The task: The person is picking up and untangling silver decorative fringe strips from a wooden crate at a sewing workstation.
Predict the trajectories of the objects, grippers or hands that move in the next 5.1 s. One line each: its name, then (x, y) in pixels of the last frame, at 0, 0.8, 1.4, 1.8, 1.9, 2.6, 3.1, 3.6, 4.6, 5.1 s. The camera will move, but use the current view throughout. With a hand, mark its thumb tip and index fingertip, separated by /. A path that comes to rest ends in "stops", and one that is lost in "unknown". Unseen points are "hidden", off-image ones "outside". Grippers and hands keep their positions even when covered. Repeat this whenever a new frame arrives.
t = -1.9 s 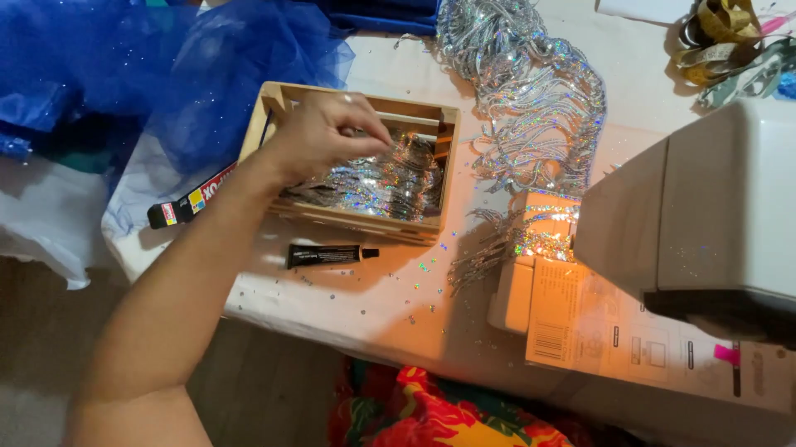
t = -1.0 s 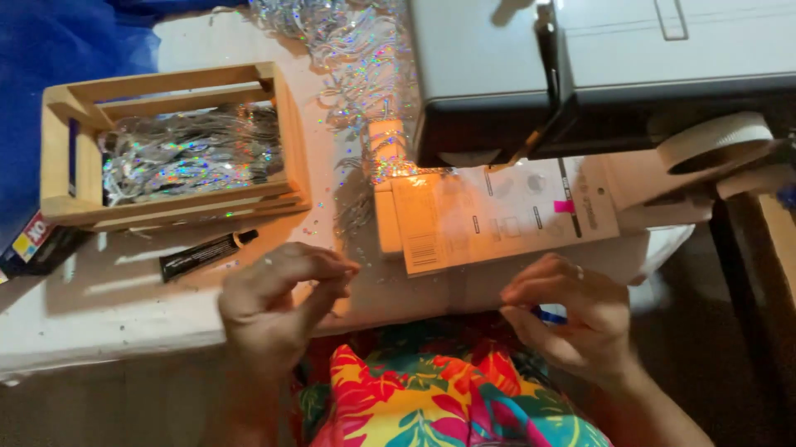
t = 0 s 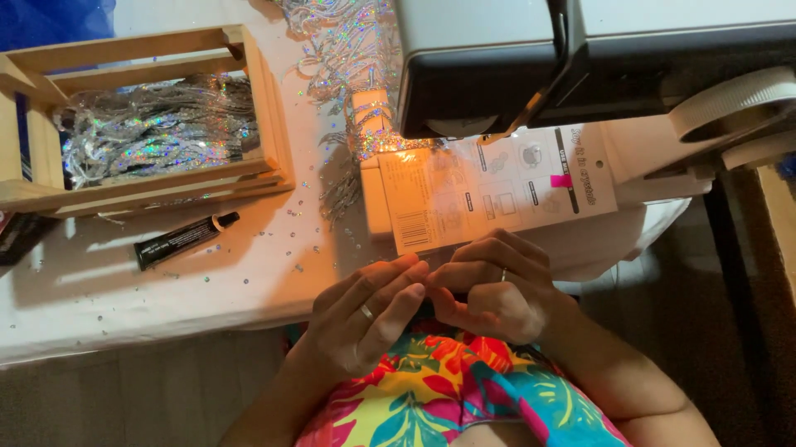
silver sequin fringe strip: hidden (420, 290) (425, 292) (417, 287) (424, 287) (436, 188) hidden hidden hidden hidden
left hand: (424, 302)/(417, 289) (423, 297)/(429, 274) (419, 293)/(424, 292) (408, 283)/(414, 291) (416, 286)/(421, 292) (410, 191)/(422, 189) (395, 151)/(394, 164) (393, 150)/(384, 171) (402, 159)/(388, 171) (389, 152)/(382, 162)
right hand: (436, 275)/(477, 304) (437, 285)/(481, 303) (425, 289)/(472, 311) (434, 305)/(442, 294) (433, 290)/(435, 275) (458, 203)/(461, 191) (455, 183)/(448, 165) (457, 189)/(443, 162) (453, 187)/(467, 159) (441, 171)/(473, 151)

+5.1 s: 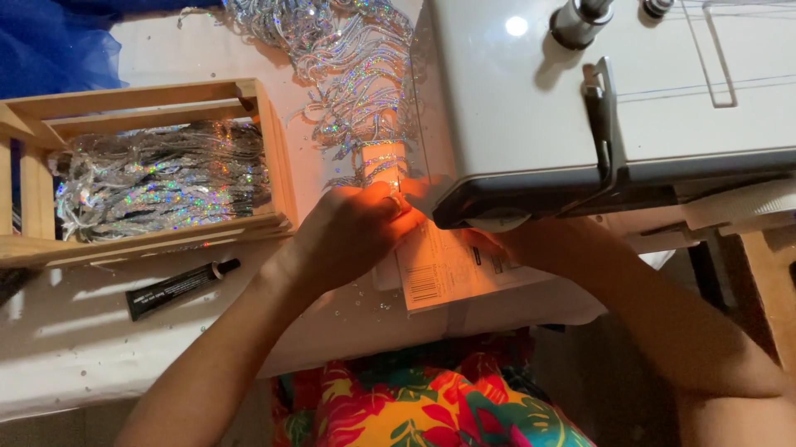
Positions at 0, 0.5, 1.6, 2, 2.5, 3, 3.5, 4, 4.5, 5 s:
silver sequin fringe strip: hidden hidden hidden hidden hidden hidden hidden (213, 141) outside (407, 311)
left hand: (402, 208)/(395, 218) (353, 226)/(365, 229) (81, 199)/(46, 282) (131, 167)/(145, 165) (215, 157)/(217, 163) (248, 161)/(241, 159) (213, 158)/(218, 160) (210, 153)/(207, 147) outside (388, 324)/(394, 328)
right hand: (452, 227)/(484, 208) (465, 223)/(475, 203) (579, 276)/(586, 272) (593, 309)/(597, 325) (573, 364)/(603, 366) (558, 349)/(606, 362) (534, 382)/(563, 369) (498, 421)/(547, 370) (489, 391)/(509, 368) (445, 329)/(490, 305)

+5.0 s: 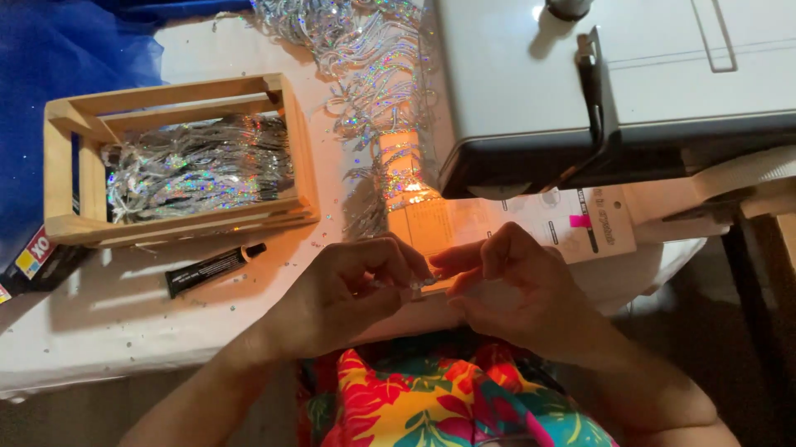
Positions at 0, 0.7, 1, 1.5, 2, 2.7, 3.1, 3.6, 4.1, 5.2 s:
silver sequin fringe strip: (417, 284) (416, 279) (416, 277) (424, 262) (440, 210) (430, 202) hidden hidden hidden hidden
left hand: (398, 296)/(404, 300) (424, 294)/(427, 280) (441, 282)/(434, 280) (446, 265)/(441, 267) (415, 221)/(417, 211) (420, 219)/(407, 206) (454, 220)/(427, 226) (449, 218)/(431, 219) (446, 217)/(431, 216) (246, 221)/(200, 269)
right hand: (454, 303)/(497, 280) (453, 284)/(510, 273) (459, 285)/(514, 273) (479, 272)/(475, 250) (480, 212)/(490, 213) (468, 210)/(495, 215) (472, 213)/(501, 221) (475, 216)/(508, 227) (474, 203)/(507, 226) (546, 292)/(563, 300)

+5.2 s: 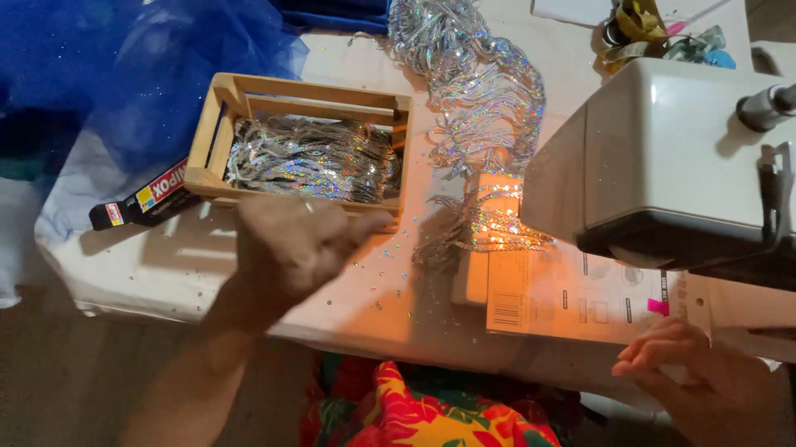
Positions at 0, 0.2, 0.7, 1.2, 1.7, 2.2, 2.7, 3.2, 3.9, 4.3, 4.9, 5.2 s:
silver sequin fringe strip: hidden hidden hidden (339, 134) (471, 299) (495, 302) (521, 246) hidden hidden hidden hidden hidden
left hand: (381, 219)/(327, 249) (343, 123)/(309, 149) (345, 158)/(342, 159) (325, 139)/(324, 133) (447, 286)/(449, 284) (471, 294)/(466, 292) (512, 264)/(528, 261) (503, 257)/(504, 262) (497, 256)/(498, 262) stops
right hand: (617, 367)/(635, 379) (609, 405)/(610, 393) (680, 443)/(685, 446) (558, 412)/(586, 408) (479, 330)/(487, 303) (516, 322)/(516, 314) (567, 284)/(569, 267) (578, 270)/(561, 254) (578, 275)/(558, 246) (555, 284)/(550, 264) (552, 276)/(537, 256) (549, 276)/(533, 255)

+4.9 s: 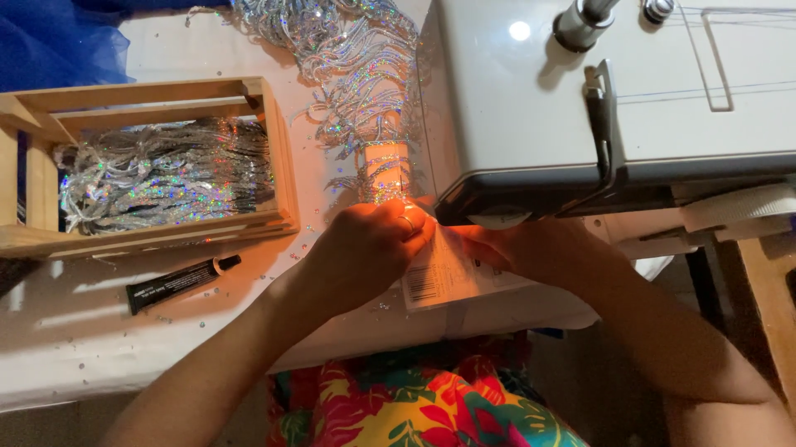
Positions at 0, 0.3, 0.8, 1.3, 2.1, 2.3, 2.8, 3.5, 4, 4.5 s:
silver sequin fringe strip: hidden hidden hidden (421, 220) (401, 226) (401, 226) (400, 221) hidden hidden hidden
left hand: (402, 231)/(409, 237) (401, 234)/(409, 238) (400, 238)/(411, 238) (386, 235)/(393, 246) (351, 265)/(342, 265) (355, 259)/(352, 261) (350, 247)/(345, 259) (193, 160)/(208, 152) (234, 158)/(229, 160) (219, 151)/(223, 150)
right hand: (462, 238)/(443, 220) (458, 238)/(438, 221) (486, 244)/(485, 230) (472, 239)/(457, 222) (475, 247)/(453, 224) (489, 250)/(479, 233) (501, 244)/(494, 232) (578, 338)/(590, 346) (601, 375)/(614, 364) (559, 378)/(587, 368)

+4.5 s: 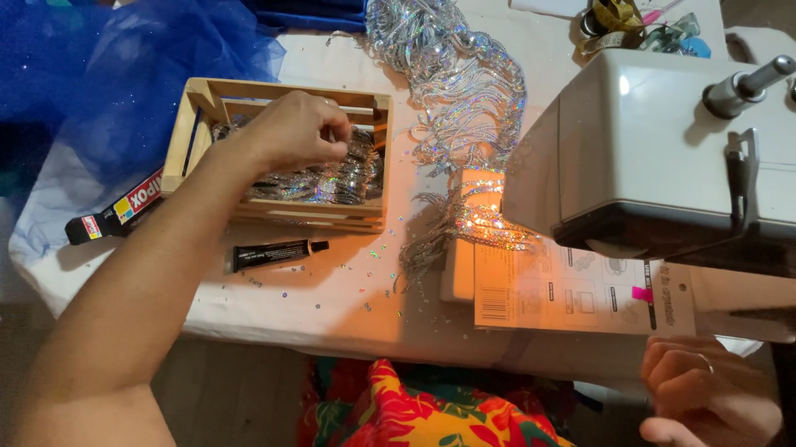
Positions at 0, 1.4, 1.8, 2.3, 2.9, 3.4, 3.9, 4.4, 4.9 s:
silver sequin fringe strip: (347, 154) (487, 327) (488, 327) (482, 327) (503, 323) (513, 251) (508, 248) stops
left hand: (340, 150)/(342, 150) (451, 330)/(450, 325) (451, 332)/(453, 327) (447, 329)/(450, 325) (473, 322)/(475, 320) (493, 256)/(505, 262) (494, 265)/(504, 264) stops
right hand: (629, 419)/(659, 419) (512, 339)/(519, 325) (512, 329)/(522, 324) (504, 366)/(553, 357) (531, 343)/(532, 326) (560, 271)/(553, 256) (554, 270)/(545, 252) (549, 285)/(540, 262) (542, 288)/(535, 267)

